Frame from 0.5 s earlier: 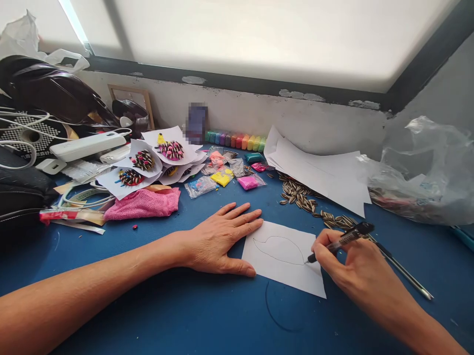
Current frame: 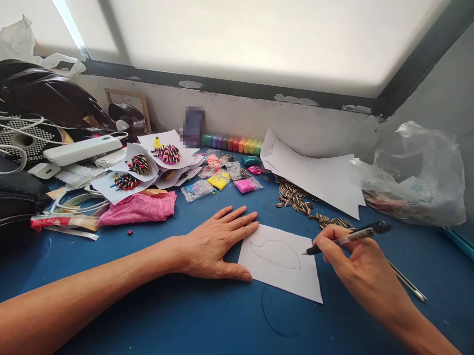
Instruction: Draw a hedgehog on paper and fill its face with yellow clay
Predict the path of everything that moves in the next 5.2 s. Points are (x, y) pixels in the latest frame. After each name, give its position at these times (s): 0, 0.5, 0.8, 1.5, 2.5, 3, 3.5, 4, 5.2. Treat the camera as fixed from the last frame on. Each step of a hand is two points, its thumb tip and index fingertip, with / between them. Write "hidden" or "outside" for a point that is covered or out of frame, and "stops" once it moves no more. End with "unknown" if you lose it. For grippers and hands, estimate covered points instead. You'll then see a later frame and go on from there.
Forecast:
black gel pen: (347, 240) (339, 242) (337, 243) (344, 243) (340, 243) (340, 256) (327, 281) (316, 269) (309, 265)
right hand: (319, 236)/(322, 257) (314, 239)/(322, 264) (312, 240)/(317, 263) (315, 239)/(324, 263) (302, 233)/(297, 234) (301, 242)/(295, 248) (289, 266)/(280, 261) (281, 252)/(275, 250) (276, 247)/(275, 255)

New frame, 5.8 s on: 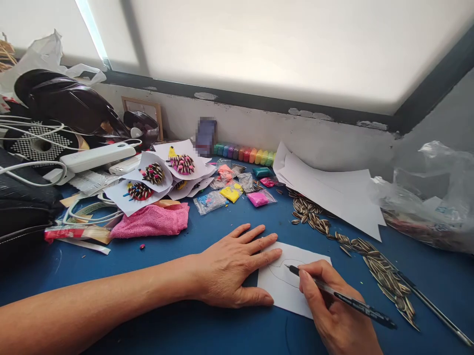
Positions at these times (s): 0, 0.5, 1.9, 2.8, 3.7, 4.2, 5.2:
black gel pen: (338, 295) (338, 296) (336, 296) (338, 298) (344, 307) (362, 306) (369, 300)
right hand: (299, 274)/(300, 284) (299, 273)/(298, 282) (298, 275)/(296, 280) (298, 273)/(299, 283) (300, 276)/(303, 295) (311, 278)/(311, 297) (324, 272)/(318, 269)

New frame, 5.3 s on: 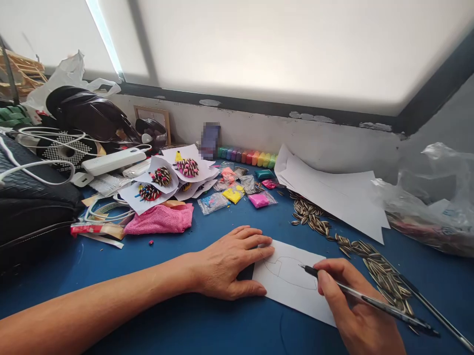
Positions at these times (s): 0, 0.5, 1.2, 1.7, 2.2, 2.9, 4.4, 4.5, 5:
black gel pen: (364, 299) (352, 299) (353, 307) (352, 308) (345, 303) stops
right hand: (319, 272)/(315, 276) (313, 279)/(315, 304) (310, 281)/(310, 301) (310, 281)/(310, 303) (306, 280)/(307, 301) (307, 279)/(311, 301) (306, 282)/(311, 307) stops

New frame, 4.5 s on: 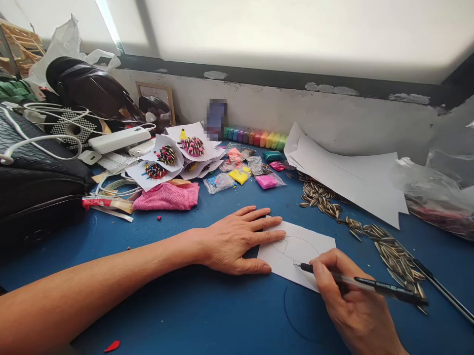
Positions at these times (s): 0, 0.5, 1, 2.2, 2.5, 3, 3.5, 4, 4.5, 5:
black gel pen: (358, 283) (359, 284) (359, 281) (370, 289) (370, 285) (368, 284) (368, 286) (370, 285) stops

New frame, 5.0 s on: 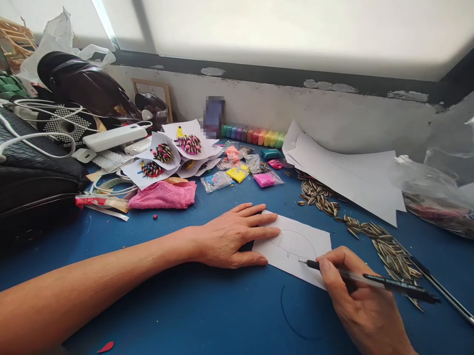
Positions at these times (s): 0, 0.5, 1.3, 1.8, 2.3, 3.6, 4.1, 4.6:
black gel pen: (366, 280) (368, 280) (368, 283) (383, 275) (399, 273) (348, 271) (423, 290) (381, 276)
left hand: (267, 267)/(284, 233) (267, 267)/(284, 234) (267, 267)/(284, 234) (267, 268)/(283, 228) (267, 247)/(280, 225) (263, 223)/(271, 211) (265, 228)/(280, 209) (274, 263)/(290, 239)
right hand: (321, 257)/(323, 278) (322, 256)/(324, 275) (323, 259)/(326, 283) (332, 253)/(330, 271) (355, 241)/(341, 226) (330, 250)/(323, 228) (355, 262)/(331, 264) (337, 260)/(335, 282)

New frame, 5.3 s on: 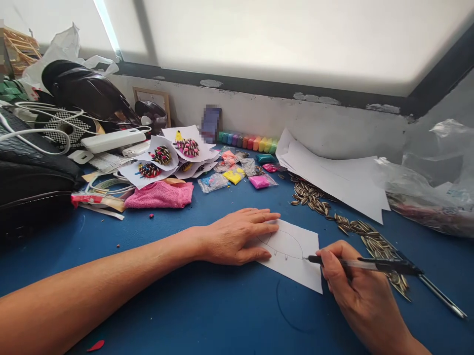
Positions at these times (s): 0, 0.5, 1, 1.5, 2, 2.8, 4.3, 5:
black gel pen: (361, 263) (363, 264) (364, 265) (363, 263) (363, 263) (374, 273) (334, 260) hidden
small white paper with hedgehog drawing: (287, 252) (287, 252) (287, 252) (287, 252) (287, 252) (285, 251) (283, 237) (287, 240)
left hand: (270, 259)/(284, 232) (269, 259)/(282, 232) (270, 260)/(281, 228) (269, 259)/(277, 222) (270, 260)/(277, 222) (256, 212)/(263, 207) (258, 211)/(258, 210) (256, 212)/(257, 212)
right hand: (323, 250)/(326, 274) (323, 252)/(327, 277) (324, 253)/(328, 279) (324, 250)/(325, 276) (325, 251)/(326, 274) (331, 245)/(320, 232) (353, 253)/(322, 222) (340, 253)/(322, 244)

